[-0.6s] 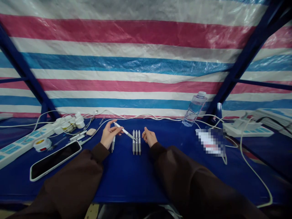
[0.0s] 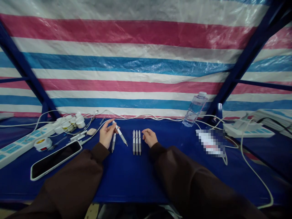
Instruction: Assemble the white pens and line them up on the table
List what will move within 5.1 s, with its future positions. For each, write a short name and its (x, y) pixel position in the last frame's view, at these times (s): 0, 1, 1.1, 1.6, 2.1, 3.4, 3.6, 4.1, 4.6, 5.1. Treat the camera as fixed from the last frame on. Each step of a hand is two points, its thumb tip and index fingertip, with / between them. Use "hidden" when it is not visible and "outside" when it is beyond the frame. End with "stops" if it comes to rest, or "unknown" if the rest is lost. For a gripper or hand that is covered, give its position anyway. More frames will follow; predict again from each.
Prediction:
white pen with grey grip: (120, 134) (118, 137) (118, 137) (121, 138) (128, 143) (131, 142) stops
white pen with detachable barrel: (114, 143) (114, 143) (114, 143) (114, 143) (114, 143) (114, 143) (114, 143) (114, 143) (114, 143) (116, 131)
left hand: (117, 124)/(115, 120) (118, 124)/(117, 120) (117, 124)/(117, 120) (122, 126)/(120, 121) (130, 132)/(130, 129) (133, 136)/(133, 132) (133, 136)/(133, 132) (133, 136)/(132, 132) (130, 133)/(129, 130) (116, 137)/(117, 127)
right hand: (143, 131)/(143, 133) (143, 131)/(142, 133) (143, 131)/(142, 133) (141, 132)/(141, 134) (143, 134)/(141, 133) stops

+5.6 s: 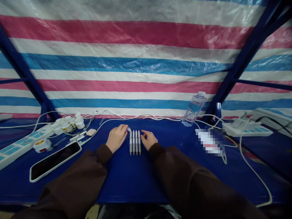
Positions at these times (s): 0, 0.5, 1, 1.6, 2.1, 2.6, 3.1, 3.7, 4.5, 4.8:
white pen with detachable barrel: (126, 128) (136, 133) (134, 131) (133, 131) (132, 132) (132, 133) (131, 133) (131, 133) (120, 130) (120, 130)
grey pen grip with refill: hidden hidden hidden hidden hidden hidden hidden (140, 134) (146, 127) (147, 127)
left hand: (125, 130)/(128, 125) (131, 137)/(136, 135) (131, 132)/(132, 130) (131, 133)/(132, 131) (132, 133)/(130, 132) (132, 133)/(130, 133) (133, 133)/(131, 133) (133, 134)/(129, 135) (124, 125)/(124, 128) (122, 126)/(124, 126)
right hand: (142, 136)/(141, 131) (145, 133)/(140, 128) (142, 133)/(138, 131) (142, 133)/(139, 131) (140, 134)/(138, 133) (139, 135)/(138, 134) (139, 135)/(138, 132) (141, 135)/(139, 135) (144, 129)/(146, 127) (146, 127)/(148, 129)

